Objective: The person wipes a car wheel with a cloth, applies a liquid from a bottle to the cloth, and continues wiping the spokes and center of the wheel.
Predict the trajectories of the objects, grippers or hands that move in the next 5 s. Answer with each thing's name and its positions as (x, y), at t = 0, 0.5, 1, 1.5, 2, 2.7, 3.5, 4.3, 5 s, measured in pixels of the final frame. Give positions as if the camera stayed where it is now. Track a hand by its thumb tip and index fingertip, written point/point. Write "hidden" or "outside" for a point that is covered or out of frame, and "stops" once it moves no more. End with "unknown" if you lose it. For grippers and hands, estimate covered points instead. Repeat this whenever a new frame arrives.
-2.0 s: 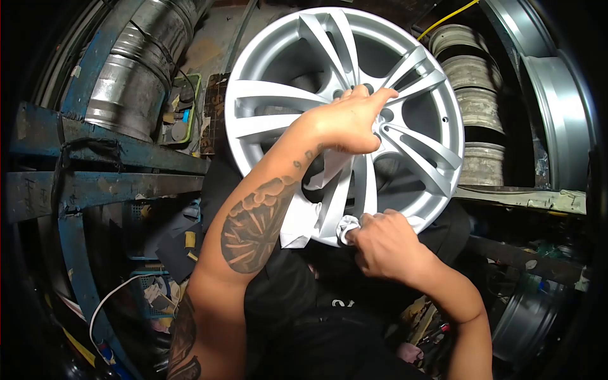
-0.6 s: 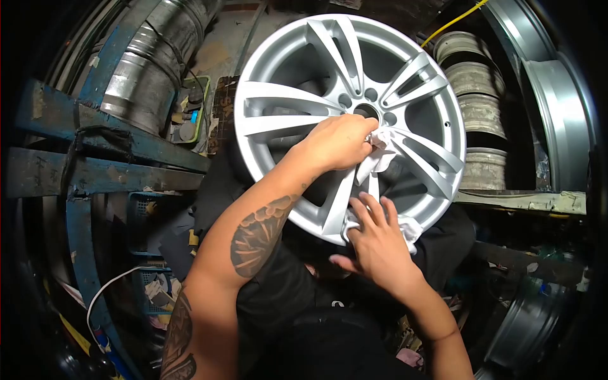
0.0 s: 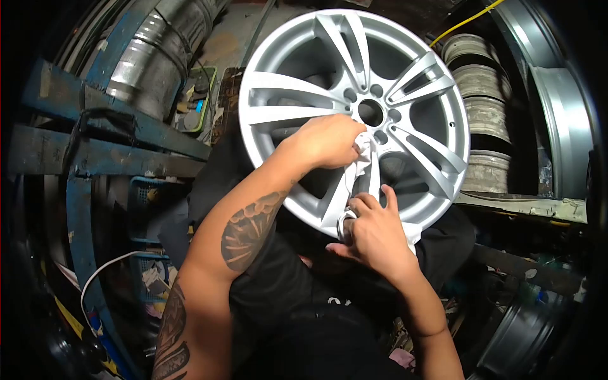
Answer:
white cloth: (359, 160) (358, 157) (356, 157) (360, 156) (361, 156) (358, 157) (390, 309) (278, 305) (268, 306)
white cloth: (350, 226) (347, 229) (349, 229) (343, 228) (343, 233) (334, 232) (315, 208) (331, 225) (332, 226)
left hand: (351, 152)/(355, 139) (350, 143)/(350, 134) (344, 147)/(346, 136) (346, 141)/(352, 133) (350, 141)/(355, 131) (345, 142)/(350, 136) (372, 347)/(396, 313) (301, 371)/(356, 351) (292, 374)/(336, 363)
right hand: (335, 253)/(356, 234) (341, 255)/(357, 232) (347, 255)/(359, 239) (342, 248)/(355, 235) (339, 254)/(356, 242) (337, 255)/(356, 240) (339, 240)/(353, 225) stops

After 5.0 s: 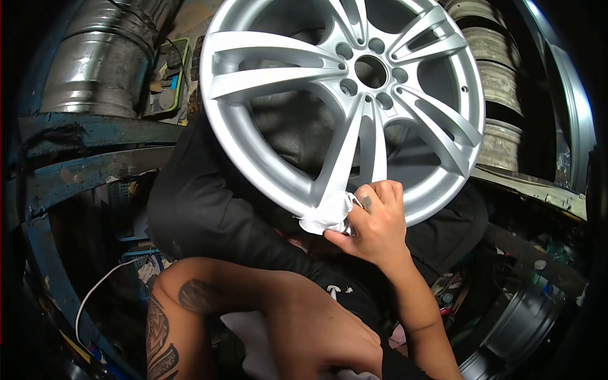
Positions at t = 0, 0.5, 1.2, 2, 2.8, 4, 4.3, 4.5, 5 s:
white cloth: (255, 344) (248, 342) (307, 351) (371, 301) (288, 303) (316, 287) (295, 249) (282, 278) (263, 175)
left hand: outside outside outside/(282, 357) (349, 314)/(334, 288) (306, 283)/(321, 253) (332, 278)/(345, 236) (300, 234)/(298, 198) (308, 240)/(313, 207) (305, 112)/(293, 115)
right hand: (334, 232)/(350, 212) (333, 231)/(349, 211) (326, 231)/(349, 210) (325, 226)/(353, 211) (336, 235)/(351, 215) (342, 229)/(352, 214) (346, 236)/(354, 221) (342, 238)/(355, 223) (338, 244)/(354, 220)

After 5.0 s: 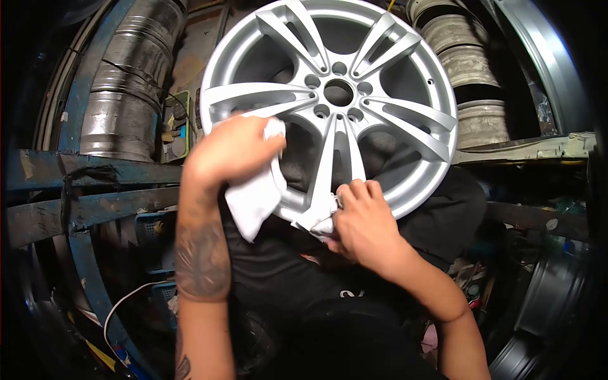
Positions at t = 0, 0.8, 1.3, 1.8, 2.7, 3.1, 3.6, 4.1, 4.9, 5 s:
white cloth: (257, 190) (256, 120) (249, 121) (251, 123) (282, 162) (333, 234) (317, 239) (297, 198) (258, 204) (263, 204)
white cloth: (319, 217) (310, 222) (313, 213) (317, 212) (400, 253) (403, 224) (403, 229) (423, 200) (330, 217) (335, 237)
left hand: (277, 138)/(272, 143) (268, 76)/(266, 82) (263, 79)/(266, 84) (267, 79)/(268, 89) (307, 120)/(325, 121) (396, 222)/(403, 176) (378, 227)/(383, 217) (337, 142)/(331, 142) (301, 123)/(293, 117) (302, 124)/(294, 119)
right hand: (333, 242)/(343, 220) (331, 250)/(347, 230) (327, 241)/(344, 222) (330, 238)/(346, 221) (431, 224)/(403, 210) (461, 212)/(406, 180) (438, 197)/(387, 178) (407, 218)/(406, 186) (344, 226)/(356, 213) (346, 246)/(361, 223)

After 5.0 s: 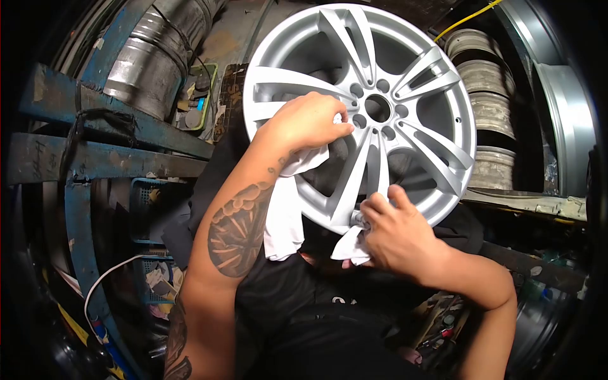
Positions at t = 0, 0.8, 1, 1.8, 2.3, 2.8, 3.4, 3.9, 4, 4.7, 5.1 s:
white cloth: (288, 198) (285, 194) (284, 189) (284, 173) (287, 162) (294, 160) (281, 159) (291, 163) (292, 164) (288, 167) (311, 161)
white cloth: (352, 244) (349, 222) (347, 222) (346, 229) (348, 233) (344, 236) (349, 217) (348, 225) (345, 240) (343, 228) (343, 229)
left hand: (349, 130)/(339, 122) (343, 128)/(335, 120) (342, 127)/(333, 118) (330, 105)/(318, 104) (333, 117)/(320, 113) (338, 118)/(326, 114) (330, 120)/(317, 116) (342, 122)/(327, 119) (341, 124)/(327, 120) (338, 131)/(322, 127) (348, 119)/(340, 95)
right hand: (362, 254)/(379, 236) (352, 255)/(366, 234) (347, 256)/(370, 244) (355, 254)/(372, 248) (353, 258)/(373, 245) (356, 255)/(372, 249) (359, 252)/(375, 232) (355, 263)/(375, 242) (354, 267)/(374, 245) (349, 258)/(374, 239) (346, 258)/(372, 248)

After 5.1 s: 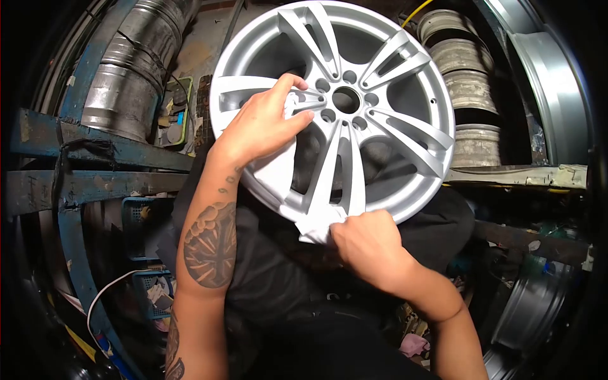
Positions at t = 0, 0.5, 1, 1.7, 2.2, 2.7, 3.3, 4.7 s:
white cloth: (277, 161) (291, 113) (283, 73) (305, 135) (300, 118) (299, 125) (301, 140) (296, 140)
left hand: (308, 115)/(299, 93) (294, 95)/(280, 48) (280, 66)/(263, 46) (313, 111)/(315, 103) (310, 88)/(317, 97) (304, 98)/(305, 103) (300, 108)/(290, 119) (294, 108)/(289, 115)
right hand: (327, 253)/(352, 241) (330, 254)/(353, 234) (331, 243)/(350, 231) (322, 256)/(350, 236) (324, 251)/(348, 233) (322, 253)/(351, 234) (323, 261)/(353, 239) (328, 265)/(367, 238)

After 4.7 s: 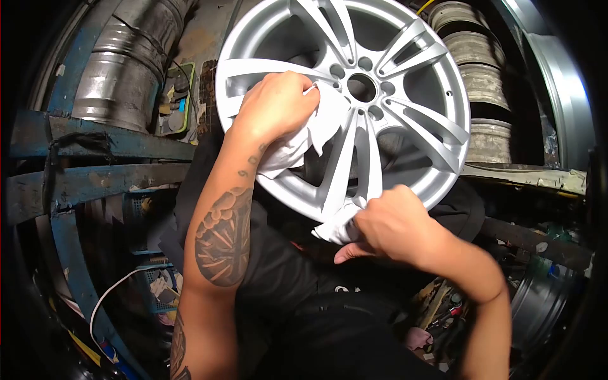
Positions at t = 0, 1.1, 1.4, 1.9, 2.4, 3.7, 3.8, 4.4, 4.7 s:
white cloth: (312, 128) (317, 201) (294, 214) (321, 236) (329, 244) (352, 113) (357, 116) (311, 131) (289, 165)
white cloth: (341, 222) (344, 203) (341, 210) (343, 208) (345, 206) (333, 215) (340, 217) (339, 229) (338, 218)
left hand: (310, 94)/(303, 101) (309, 218)/(310, 194) (273, 228)/(275, 212) (311, 236)/(310, 224) (310, 250)/(313, 234) (349, 89)/(340, 86) (351, 92)/(341, 93) (328, 93)/(327, 80) (322, 118)/(316, 84)
right hand: (345, 264)/(385, 236) (343, 237)/(362, 226) (349, 235)/(364, 226) (349, 229)/(364, 223) (347, 229)/(363, 221) (362, 220)/(367, 222) (368, 238)/(375, 242) (367, 241)/(370, 244) (363, 239)/(365, 241)

